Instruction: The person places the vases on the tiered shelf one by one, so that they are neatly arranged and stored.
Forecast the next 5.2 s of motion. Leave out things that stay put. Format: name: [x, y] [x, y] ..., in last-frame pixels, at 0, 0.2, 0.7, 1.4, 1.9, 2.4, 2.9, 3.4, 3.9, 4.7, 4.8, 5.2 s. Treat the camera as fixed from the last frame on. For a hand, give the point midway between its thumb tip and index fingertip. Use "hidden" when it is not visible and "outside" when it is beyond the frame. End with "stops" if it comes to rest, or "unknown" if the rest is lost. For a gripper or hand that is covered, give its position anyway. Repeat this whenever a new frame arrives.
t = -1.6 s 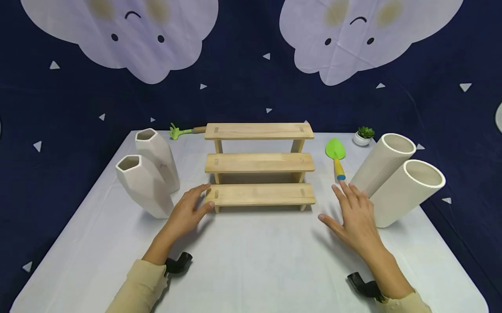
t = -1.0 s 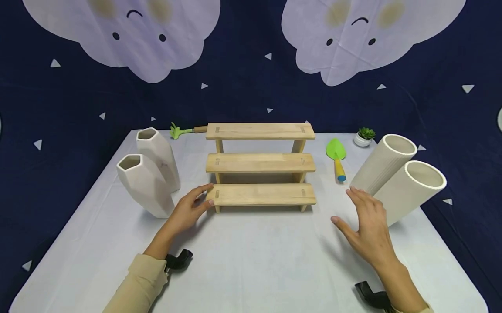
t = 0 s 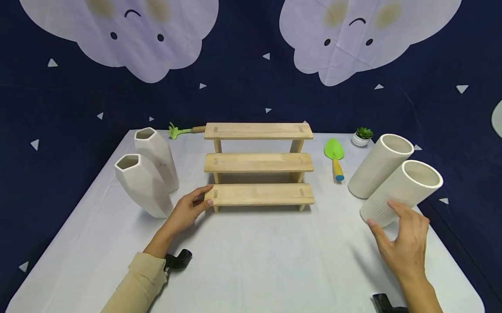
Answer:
white cylindrical vase: [401, 192] [401, 192] [401, 192] [401, 192] [401, 193] [401, 193] [401, 193] [401, 193] [402, 193] [390, 190] [388, 188] [373, 182]
right hand: [382, 213] [393, 213] [405, 210] [402, 205] [396, 203] [393, 203] [391, 205] [391, 206] [392, 205] [378, 202] [376, 200] [362, 192]

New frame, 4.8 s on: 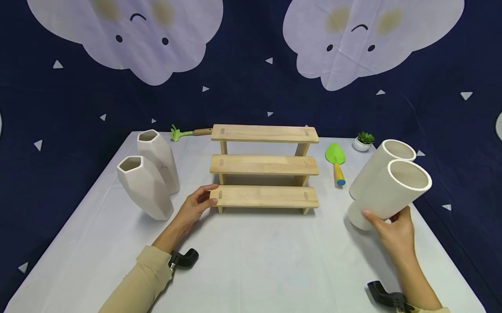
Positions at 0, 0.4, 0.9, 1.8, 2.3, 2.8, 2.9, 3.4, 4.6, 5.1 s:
white cylindrical vase: [390, 193] [375, 187] [354, 180] [323, 174] [310, 171] [299, 170] [297, 170] [292, 170] stops
right hand: [378, 205] [364, 197] [342, 190] [316, 183] [304, 182] [296, 181] [293, 181] [290, 181] [292, 180] [304, 178]

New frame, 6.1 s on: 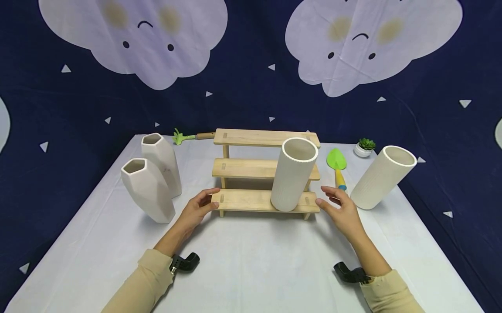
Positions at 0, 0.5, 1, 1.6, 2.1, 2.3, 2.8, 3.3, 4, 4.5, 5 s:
left hand: [220, 197] [220, 197] [220, 198] [220, 197] [218, 197] [214, 197] [205, 203] [195, 213] [160, 222] [142, 218] [149, 203]
right hand: [321, 194] [316, 196] [314, 198] stops

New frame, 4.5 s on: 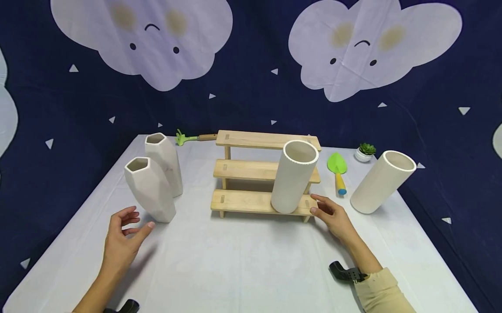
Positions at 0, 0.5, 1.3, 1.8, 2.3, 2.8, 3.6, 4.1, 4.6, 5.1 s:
white faceted vase: [150, 190] [150, 189] [150, 189] [150, 191] [157, 192] [182, 181] [227, 171] [239, 169] [243, 168] [245, 169]
left hand: [144, 216] [151, 202] [155, 196] [155, 197] [163, 200] [189, 190] [232, 178] [243, 175] [246, 174] [249, 174]

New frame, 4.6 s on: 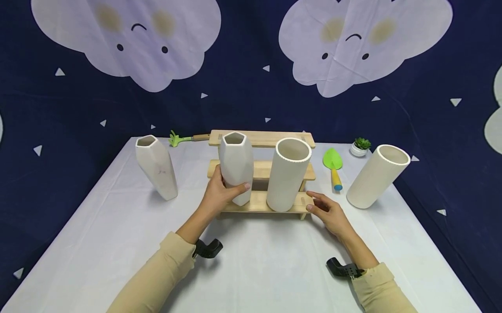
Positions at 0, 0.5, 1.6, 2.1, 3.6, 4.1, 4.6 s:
left hand: [240, 174] [243, 173] [240, 174] [222, 179] [213, 195] [217, 196] [217, 197]

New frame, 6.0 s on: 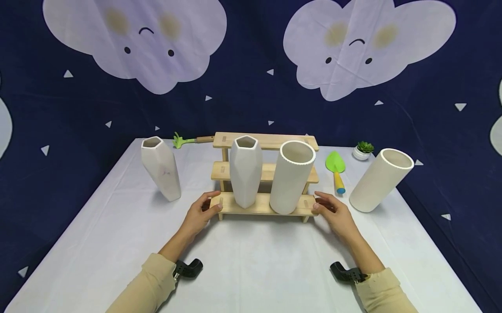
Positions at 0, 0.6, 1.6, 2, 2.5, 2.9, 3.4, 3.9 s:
right hand: [316, 199] [332, 199] [372, 205] [384, 203] [387, 194] [386, 188] [382, 185] [381, 183]

